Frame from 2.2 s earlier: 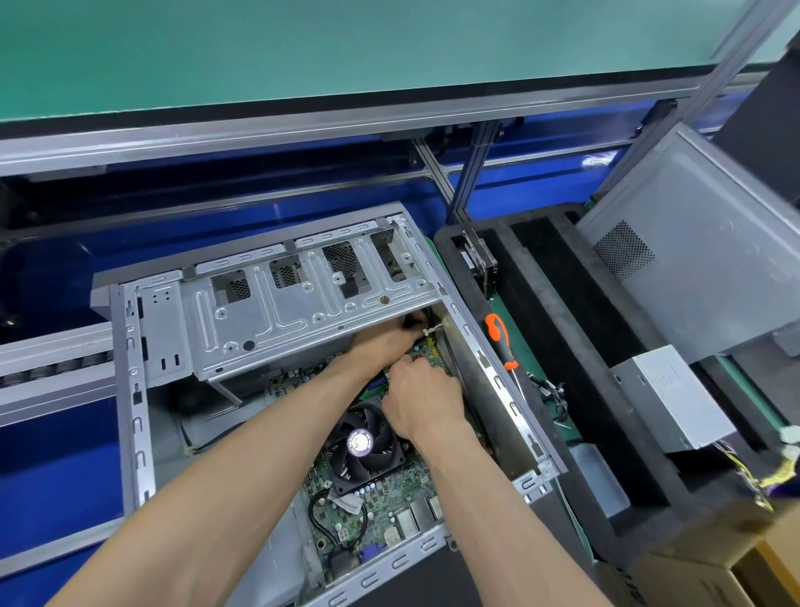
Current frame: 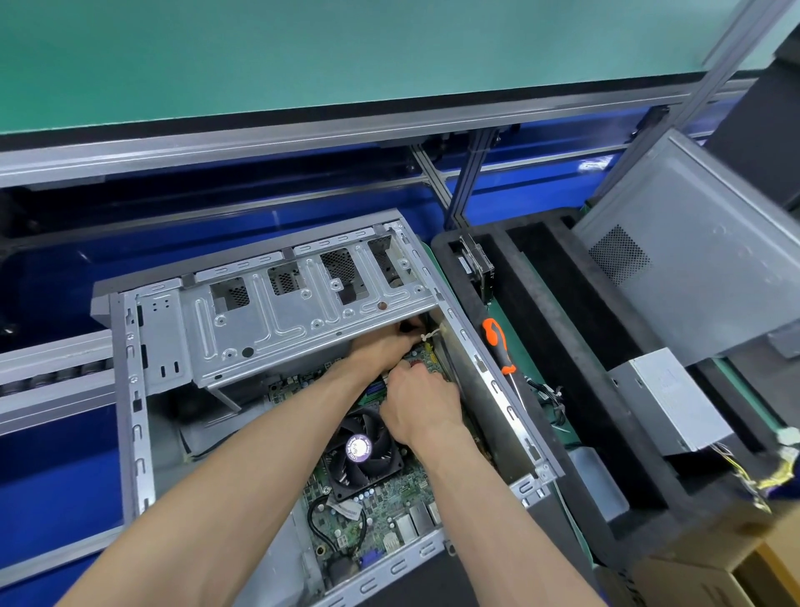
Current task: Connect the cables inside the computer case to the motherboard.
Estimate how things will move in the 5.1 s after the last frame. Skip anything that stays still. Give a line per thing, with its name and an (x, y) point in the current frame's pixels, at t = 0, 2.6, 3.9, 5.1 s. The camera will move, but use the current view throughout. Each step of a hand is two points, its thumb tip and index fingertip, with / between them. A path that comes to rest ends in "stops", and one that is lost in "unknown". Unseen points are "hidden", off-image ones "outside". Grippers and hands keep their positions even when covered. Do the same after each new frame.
left hand: (419, 328)/(411, 318) (373, 293)/(377, 298) (397, 325)/(391, 313) (410, 336)/(411, 337)

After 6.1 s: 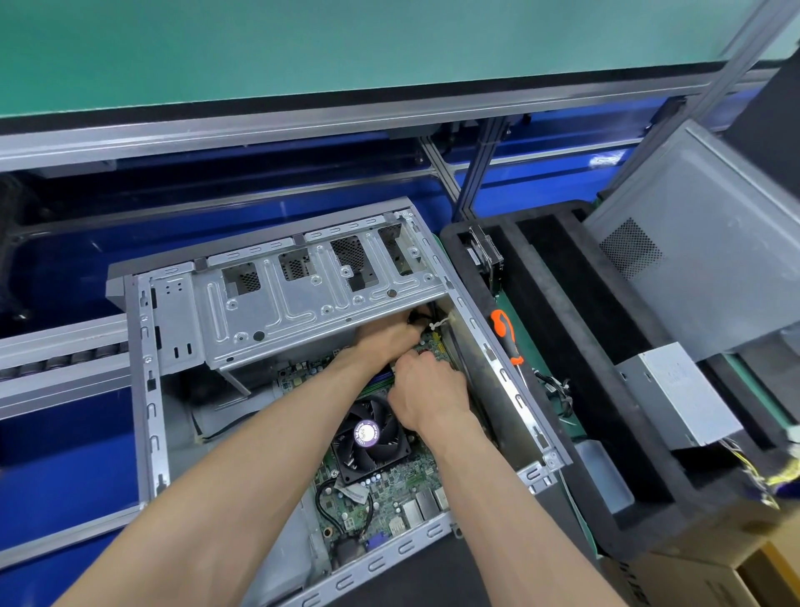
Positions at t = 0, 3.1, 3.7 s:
left hand: (416, 319)/(412, 335) (358, 325)/(355, 319) (373, 369)/(368, 367)

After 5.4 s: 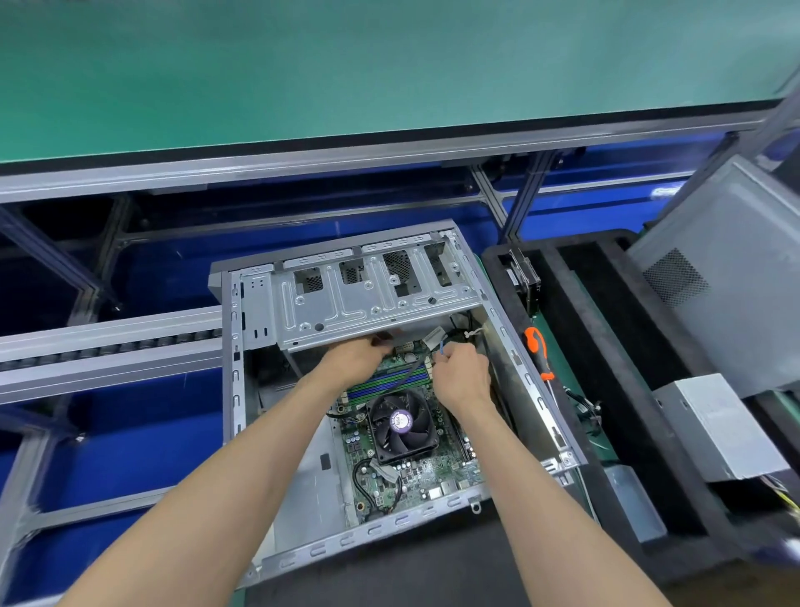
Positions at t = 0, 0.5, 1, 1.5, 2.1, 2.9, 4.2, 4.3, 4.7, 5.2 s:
thin cable with green connector: (440, 349) (434, 347) (462, 349) (479, 345) (474, 349) (478, 350) (476, 350) (476, 353) (481, 364) (479, 368)
left hand: (388, 337)/(381, 338) (429, 345)/(427, 348) (457, 343)/(461, 339) (476, 336)/(461, 333) (472, 349)/(469, 350) (475, 351)/(473, 351) (476, 351)/(472, 349) (479, 356)/(474, 354) (480, 366)/(478, 360) (483, 371)/(478, 366)
right hand: (452, 360)/(448, 371) (444, 354)/(440, 343) (439, 387)/(445, 387) (443, 389)/(448, 386) (441, 389)/(448, 389) (442, 389)/(444, 387) (437, 386)/(441, 388) (437, 389)/(441, 391) (442, 402)/(438, 412) (443, 400)/(438, 414)

